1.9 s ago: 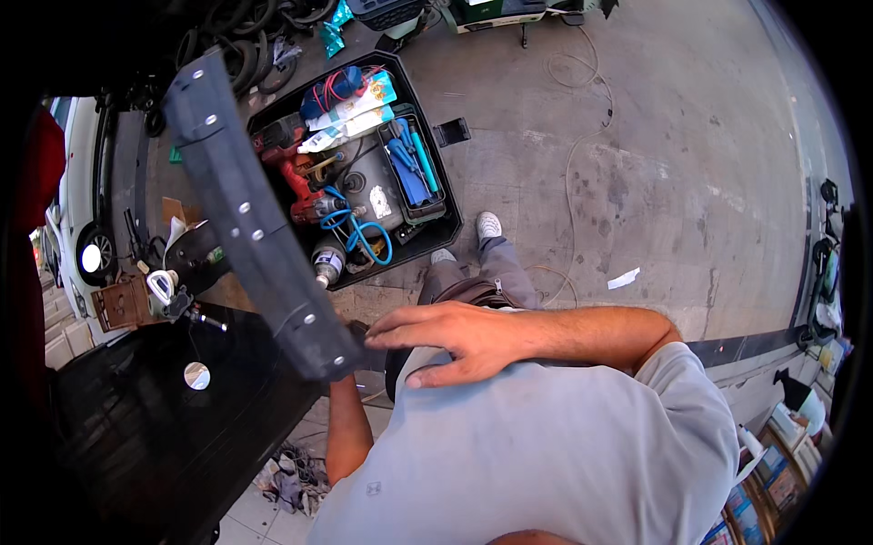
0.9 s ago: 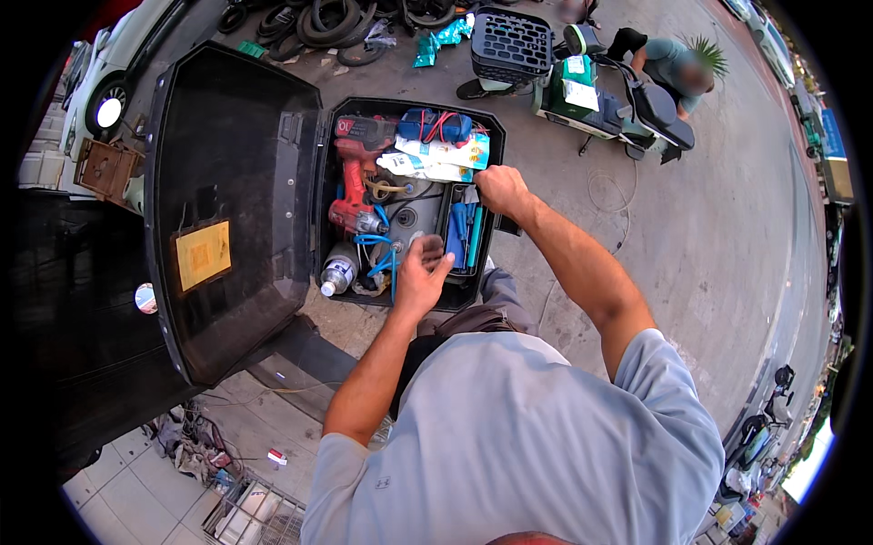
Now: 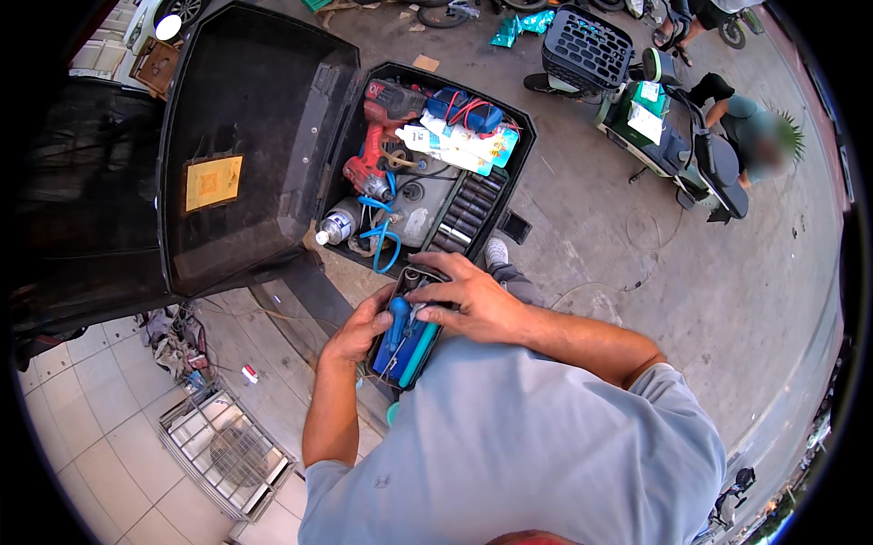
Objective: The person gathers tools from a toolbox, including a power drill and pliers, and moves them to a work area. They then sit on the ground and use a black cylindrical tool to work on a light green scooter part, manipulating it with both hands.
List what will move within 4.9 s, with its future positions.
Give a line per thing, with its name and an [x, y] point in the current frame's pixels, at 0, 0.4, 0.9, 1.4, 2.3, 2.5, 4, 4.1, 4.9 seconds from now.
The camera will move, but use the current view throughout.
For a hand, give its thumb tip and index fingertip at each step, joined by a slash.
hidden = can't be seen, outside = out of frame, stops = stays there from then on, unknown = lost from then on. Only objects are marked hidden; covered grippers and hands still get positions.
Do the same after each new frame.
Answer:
small black tray of blue tools: [405, 331] [379, 342] [353, 378] [345, 369] [461, 232] [455, 241] [454, 240] [454, 240] [445, 253]
green socket set tray: [468, 211] [455, 217] [467, 227] [444, 266] [587, 294] [574, 292] [509, 287] [489, 290] [296, 337]
left hand: [389, 314]/[403, 283] [380, 323]/[382, 295] [344, 358]/[343, 337] [334, 349]/[335, 334] [469, 218]/[454, 196] [461, 234]/[444, 212] [423, 252]/[447, 245] [404, 257]/[452, 258] [293, 354]/[324, 322]
right hand: [429, 316]/[413, 298] [444, 256]/[429, 229] [453, 246]/[450, 218] [419, 293]/[439, 264] [553, 287]/[586, 281] [540, 286]/[574, 279] [477, 300]/[509, 277] [445, 320]/[473, 288] [461, 256]/[451, 250]

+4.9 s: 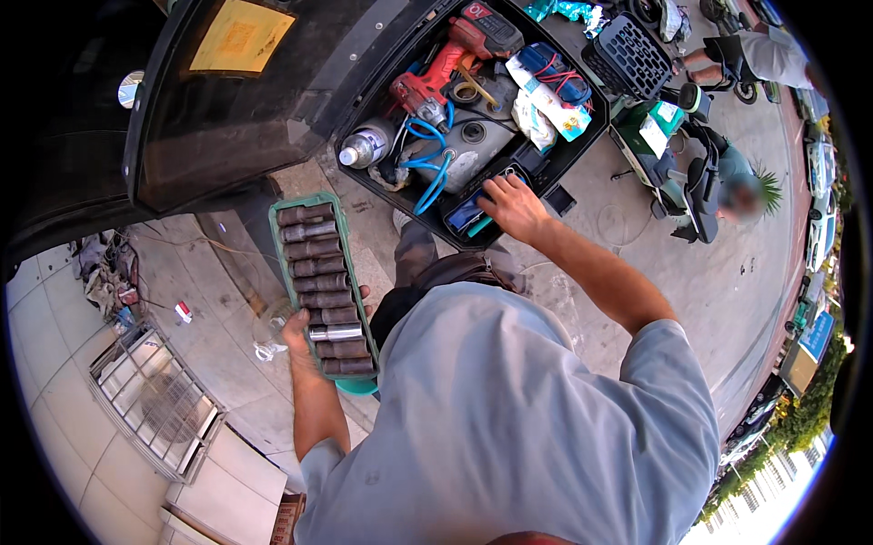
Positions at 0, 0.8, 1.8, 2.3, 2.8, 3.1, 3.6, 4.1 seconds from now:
green socket set tray: [325, 289] [330, 291] [311, 258] [318, 267] [287, 299] [288, 286] [284, 291] [277, 305]
red cordless impact drill: [445, 64] [445, 64] [329, 275] [314, 301] [299, 342] [300, 335] [295, 339] [288, 353]
hex key set in orange holder: hidden hidden [457, 63] [457, 63] hidden hidden hidden [456, 17]
left hand: [301, 309]/[336, 265] [306, 310]/[345, 273] [271, 277]/[309, 250] [284, 280]/[307, 257] [262, 339]/[277, 304] [260, 330]/[276, 301] [258, 334]/[270, 305] [249, 348]/[263, 314]
right hand: [494, 211]/[483, 202] [460, 131]/[444, 116] [294, 272]/[308, 262] [372, 188]/[376, 176] [437, 93]/[423, 85] [445, 71]/[437, 65] [467, 70]/[451, 66] [466, 37]/[475, 11]

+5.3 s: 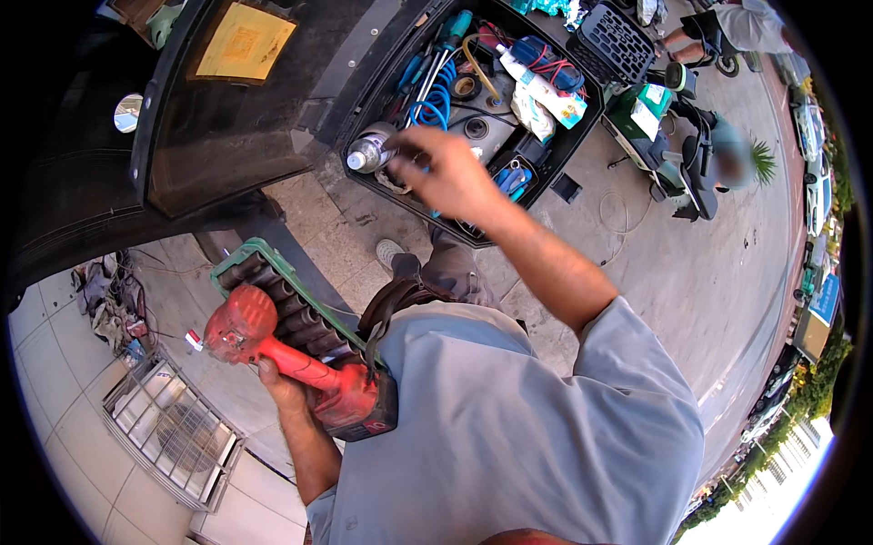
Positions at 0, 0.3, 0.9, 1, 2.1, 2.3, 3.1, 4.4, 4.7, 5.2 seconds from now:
green socket set tray: [293, 311] [293, 315] [293, 304] [290, 301] [288, 315] [284, 323] [283, 304] [281, 308] [280, 315] [282, 325]
red cordless impact drill: [300, 367] [304, 370] [302, 359] [301, 356] [292, 370] [289, 376] [274, 360] [273, 364] [275, 368] [281, 375]
hex key set in orange holder: [374, 341] [375, 346] [374, 341] [374, 338] [357, 345] [356, 352] [342, 345] [344, 348] stops
blue-handled pliers: [411, 74] [421, 71] [452, 66] [424, 155] [271, 369] [268, 378] [251, 358] [254, 361] [254, 364] [260, 372]
left hand: [257, 362]/[279, 310] [262, 368]/[274, 328] [256, 352]/[270, 321] [256, 348]/[274, 318] [252, 384]/[278, 337] [252, 389]/[277, 343] [233, 368]/[255, 323] [237, 371]/[268, 322] [239, 376]/[270, 327] [243, 383]/[266, 335]
right hand: [394, 169]/[390, 149] [430, 86]/[422, 81] [493, 100]/[482, 102] [481, 221]/[445, 202] [415, 206]/[384, 179] [396, 174]/[382, 140] [529, 183]/[531, 163] [462, 223]/[464, 202] [453, 201]/[466, 186] [457, 203]/[467, 194]

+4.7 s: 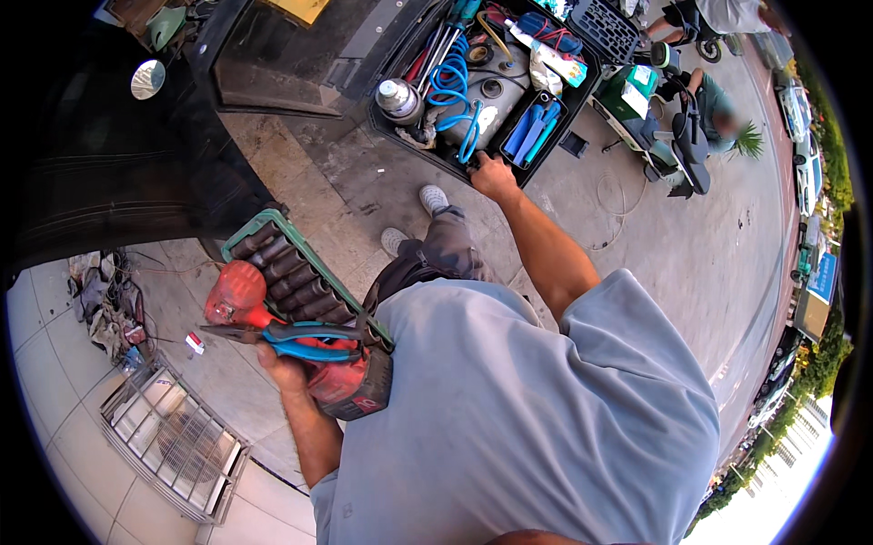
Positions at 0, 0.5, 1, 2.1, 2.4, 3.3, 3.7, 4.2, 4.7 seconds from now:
green socket set tray: [300, 279] [302, 292] [299, 303] [133, 386] [79, 359] hidden hidden hidden hidden
red cordless impact drill: [295, 341] [302, 348] [303, 347] [140, 406] [83, 377] hidden hidden hidden hidden
hex key set in orange holder: [364, 319] [366, 323] [349, 319] [132, 377] [79, 352] hidden hidden hidden hidden
blue-handled pliers: [271, 335] [279, 346] [277, 348] [137, 412] [81, 382] hidden hidden hidden hidden
wrench set in black holder: hidden [477, 166] [484, 212] [110, 309] [69, 270] [75, 146] [42, 161] hidden hidden
left hand: [254, 348]/[287, 298] [259, 358]/[283, 306] [256, 362]/[267, 319] [132, 422]/[134, 400] [77, 388]/[82, 374] unknown
right hand: [469, 171]/[480, 158] [473, 172]/[482, 165] [516, 204]/[511, 200] [114, 313]/[118, 305] [69, 276]/[73, 269] [73, 154]/[78, 145] unknown

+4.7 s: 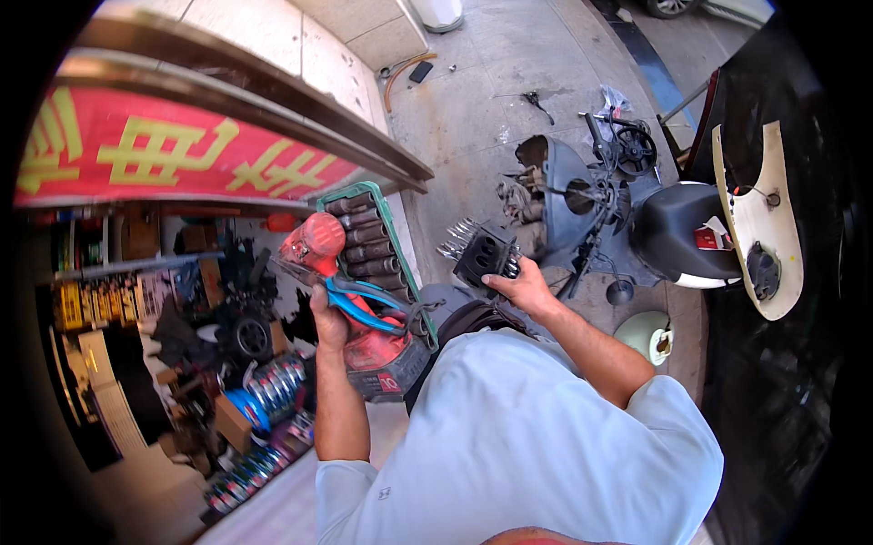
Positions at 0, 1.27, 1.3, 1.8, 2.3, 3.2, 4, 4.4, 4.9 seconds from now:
green socket set tray: [374, 256] [502, 138] [499, 137] [488, 152] [491, 165] [471, 141] [473, 132] stops
red cordless impact drill: [349, 304] [486, 141] [483, 141] [474, 152] [477, 163] [457, 135] [462, 123] stops
hex key set in orange holder: [415, 316] [500, 157] [497, 157] [486, 168] [488, 185] [503, 128] stops
blue-handled pliers: [333, 287] [494, 135] [491, 134] [480, 143] [485, 159] [469, 131] [473, 123] stops
wrench set in black holder: [483, 255] [497, 203] [499, 201] [520, 135] stops
partly dismantled scooter: [621, 225] [621, 225] [621, 225] [621, 225] [621, 225] [621, 225] [621, 225] [621, 225] [611, 191]
left hand: [309, 286]/[336, 273] [491, 126]/[495, 132] [492, 127]/[497, 133] [480, 136]/[490, 144] [485, 151]/[490, 161] [467, 128]/[454, 128] [485, 139]/[472, 136] [514, 134]/[514, 136] [556, 181]/[560, 190]
right hand: [486, 283]/[490, 264] [489, 201]/[489, 205] [493, 199]/[493, 203] [491, 170]/[495, 177] [486, 180]/[488, 177] [521, 177]/[542, 178] [460, 211]/[469, 210] [497, 280]/[503, 279] [546, 235]/[590, 239]

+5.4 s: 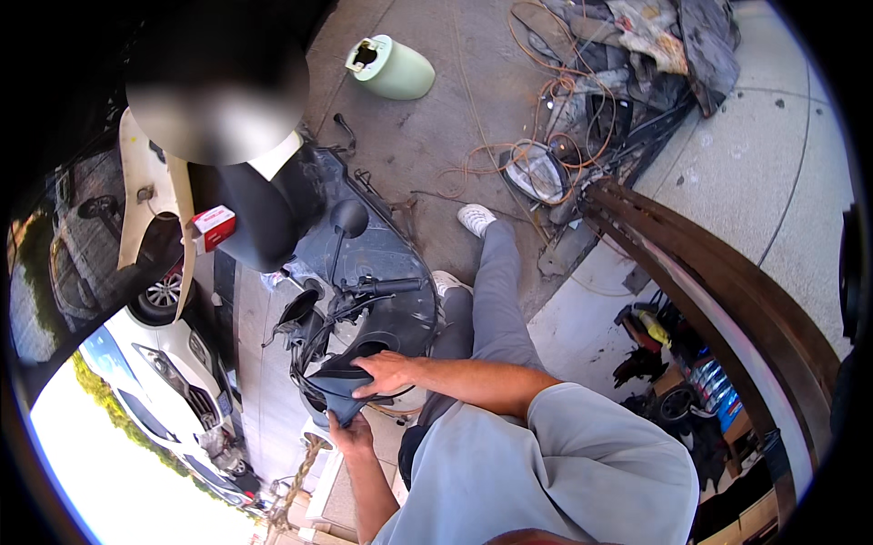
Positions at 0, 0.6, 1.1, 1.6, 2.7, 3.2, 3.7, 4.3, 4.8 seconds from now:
partly dismantled scooter: [334, 252] [349, 281] [347, 245] [349, 240] [344, 232] [350, 231] [364, 214] [331, 245] [338, 217]
left hand: [327, 412]/[333, 400] [344, 414]/[352, 398] [339, 390]/[341, 374] [370, 384]/[373, 369] [365, 372]/[364, 357] [372, 372]/[375, 358] [379, 450]/[392, 427] [348, 451]/[352, 443] [314, 438]/[322, 433]
right hand: [357, 397]/[357, 364] [353, 375]/[379, 352] [355, 355]/[379, 329] [376, 351]/[397, 321] [370, 333]/[400, 313] [380, 324]/[404, 311] [370, 327]/[375, 310] [290, 420]/[283, 410] [268, 360]/[266, 349]

